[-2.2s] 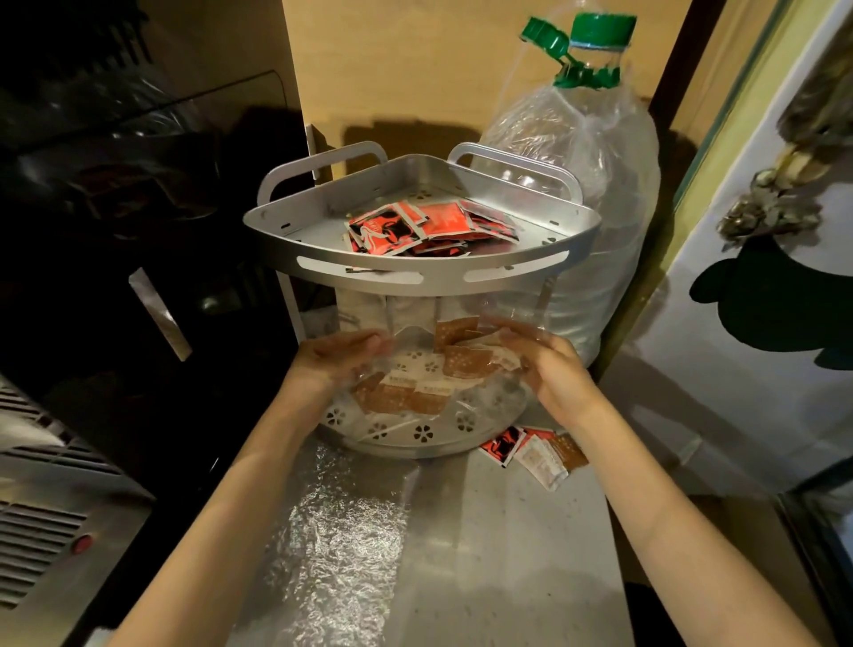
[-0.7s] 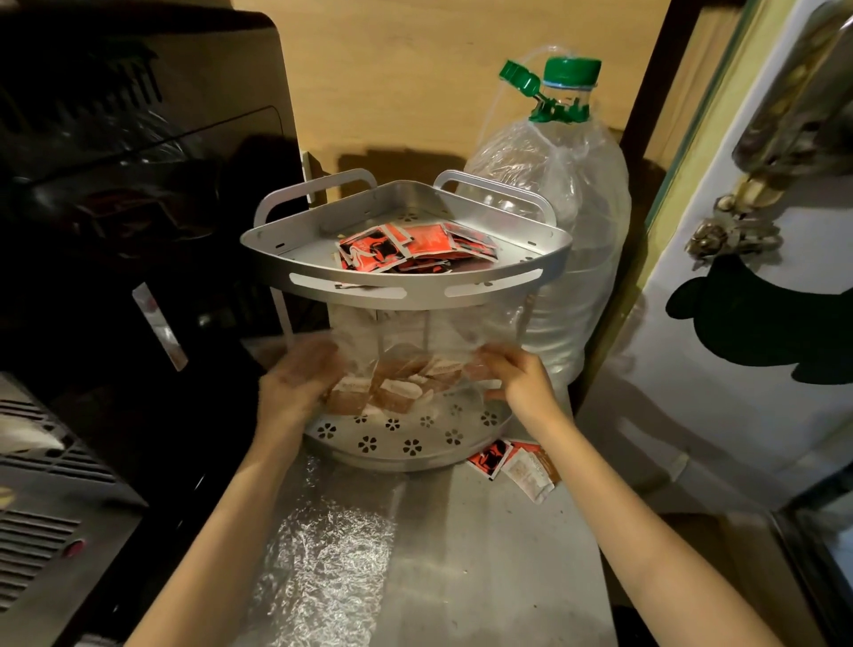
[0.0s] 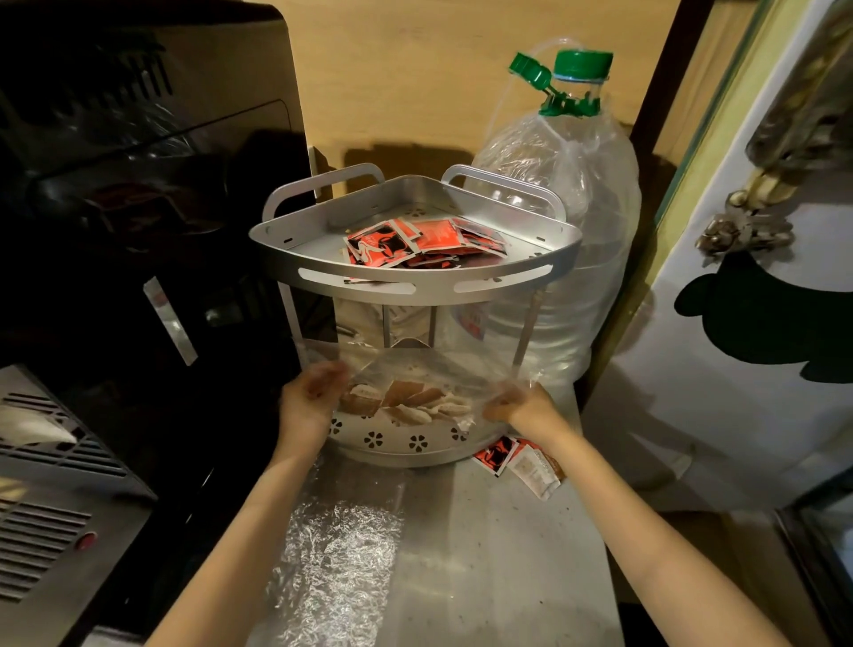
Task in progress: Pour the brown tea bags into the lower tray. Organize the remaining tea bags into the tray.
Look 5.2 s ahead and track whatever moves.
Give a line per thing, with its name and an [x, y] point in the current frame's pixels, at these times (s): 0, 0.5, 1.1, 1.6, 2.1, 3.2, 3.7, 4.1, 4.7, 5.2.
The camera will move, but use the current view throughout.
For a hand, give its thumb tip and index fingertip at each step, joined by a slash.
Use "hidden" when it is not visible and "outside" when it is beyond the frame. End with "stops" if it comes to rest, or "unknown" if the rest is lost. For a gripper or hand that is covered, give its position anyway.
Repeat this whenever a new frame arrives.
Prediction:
clear plastic bag: [413, 380] [423, 354] [410, 377] [425, 370] [431, 415] [409, 628] [323, 636] [310, 628] [356, 541] [356, 541]
bunch of brown tea bags: [404, 400] [417, 378] [427, 400] [433, 399] hidden [424, 395] stops
left hand: [350, 373]/[350, 366] [357, 344]/[348, 326] [363, 416]/[357, 391] [346, 374]/[342, 368] [339, 353]/[349, 341] [289, 597]/[296, 617] [336, 560]/[318, 507] [325, 569]/[305, 514] [335, 542]/[320, 507] [529, 487]/[537, 450]
right hand: [480, 415]/[487, 393] [518, 346]/[511, 339] [508, 353]/[505, 348] [507, 376]/[504, 367] [533, 351]/[526, 334] [483, 475]/[481, 441] [345, 478]/[355, 439] [332, 568]/[358, 502] [399, 518]/[388, 497] [550, 485]/[558, 450]

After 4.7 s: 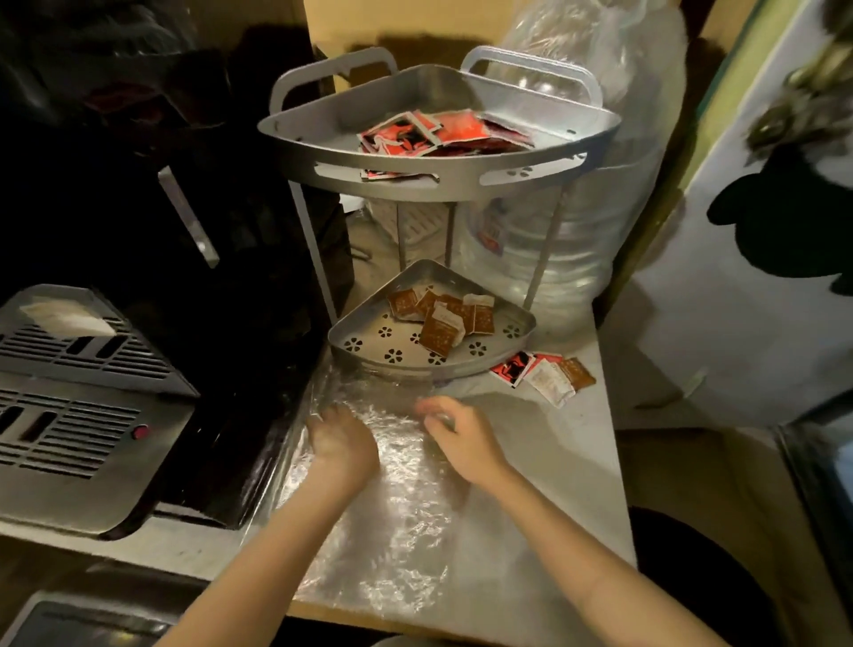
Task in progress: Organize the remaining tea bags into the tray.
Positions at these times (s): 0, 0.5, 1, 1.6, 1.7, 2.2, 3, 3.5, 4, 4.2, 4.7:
white and brown tea bag: [550, 382] [556, 379] [539, 379] [518, 379] [487, 356] [415, 334] [407, 338] stops
brown and white tea bag: [576, 374] [580, 374] [563, 363] [542, 350] [518, 333] [449, 332] [454, 340] stops
red and black tea sachet: [513, 368] [513, 368] [513, 368] [513, 368] [513, 368] [513, 368] [513, 368] [527, 378] [529, 369] [511, 315] [419, 21]
red and black tea sachet: [545, 360] [545, 360] [545, 360] [545, 360] [545, 360] [545, 360] [545, 360] [546, 389] [558, 372] [560, 290] [472, 53]
left hand: [366, 442]/[349, 414] [549, 394]/[558, 361] [560, 414]/[561, 380] [522, 394]/[519, 368] [493, 372]/[488, 352] [423, 330]/[418, 334] [550, 413]/[529, 373] [537, 397]/[529, 365] [533, 361]/[527, 380] [528, 273]/[520, 291] [420, 1]/outside
right hand: [425, 420]/[414, 403] [570, 392]/[578, 361] [570, 394]/[571, 374] [542, 353]/[539, 342] [524, 331]/[518, 322] [457, 332]/[456, 315] [545, 375]/[537, 349] [548, 402]/[545, 382] [556, 345]/[540, 340] [556, 252]/[532, 248] [479, 20]/[462, 22]

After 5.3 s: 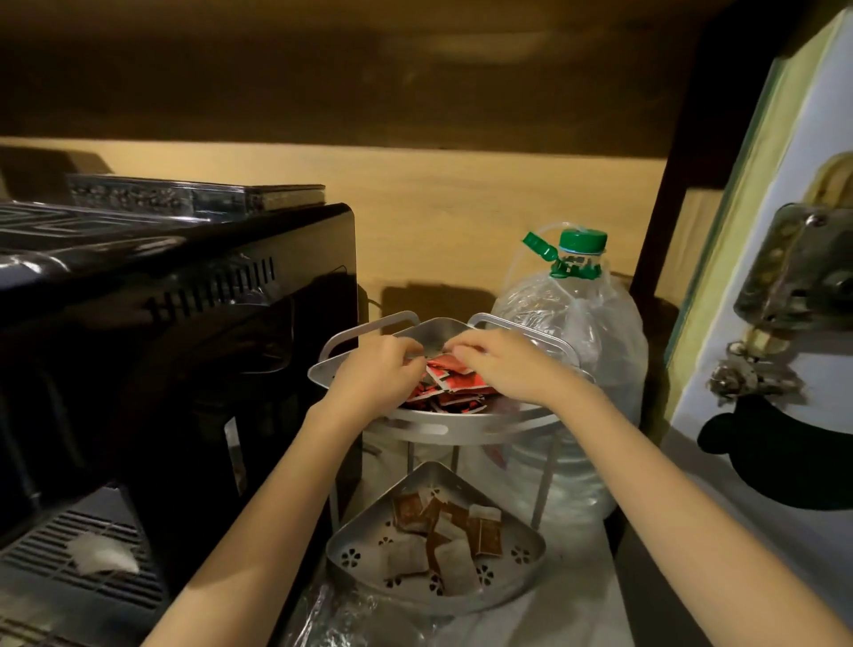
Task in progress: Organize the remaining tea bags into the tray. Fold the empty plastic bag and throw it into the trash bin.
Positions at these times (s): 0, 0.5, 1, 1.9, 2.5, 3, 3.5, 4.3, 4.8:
clear plastic bag: [357, 620] [357, 620] [357, 620] outside outside outside outside outside hidden
left hand: [424, 353]/[426, 342] [369, 529]/[375, 505] outside outside outside outside outside outside outside
right hand: [452, 347]/[438, 345] [456, 557]/[443, 529] outside outside outside outside outside/[560, 642] outside outside

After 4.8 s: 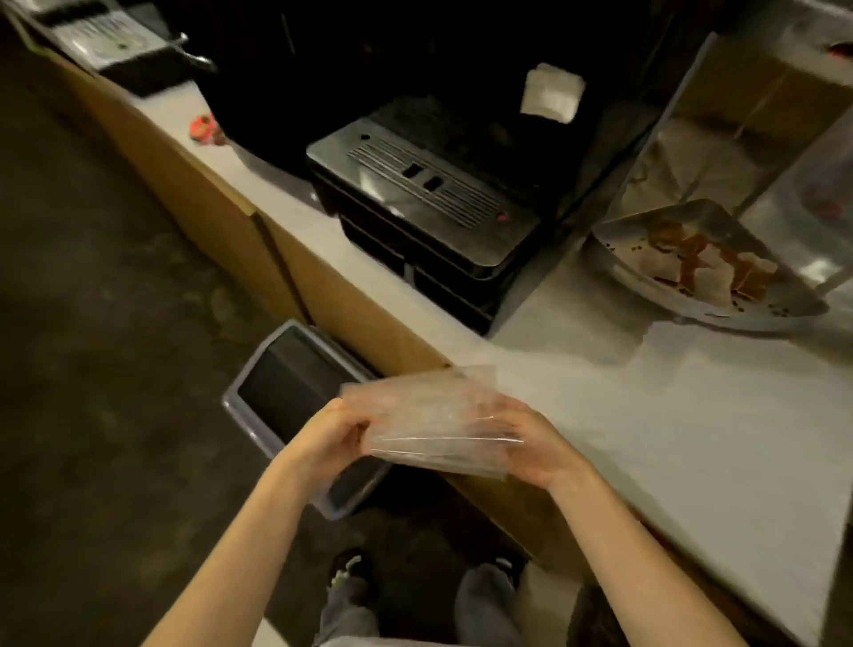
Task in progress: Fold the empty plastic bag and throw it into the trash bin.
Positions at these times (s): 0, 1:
clear plastic bag: [429, 422] [267, 407]
flat crinkled clear plastic bag: [429, 424] [269, 409]
left hand: [394, 419]/[403, 420] [277, 428]/[288, 398]
right hand: [474, 413]/[466, 411] [278, 429]/[282, 412]

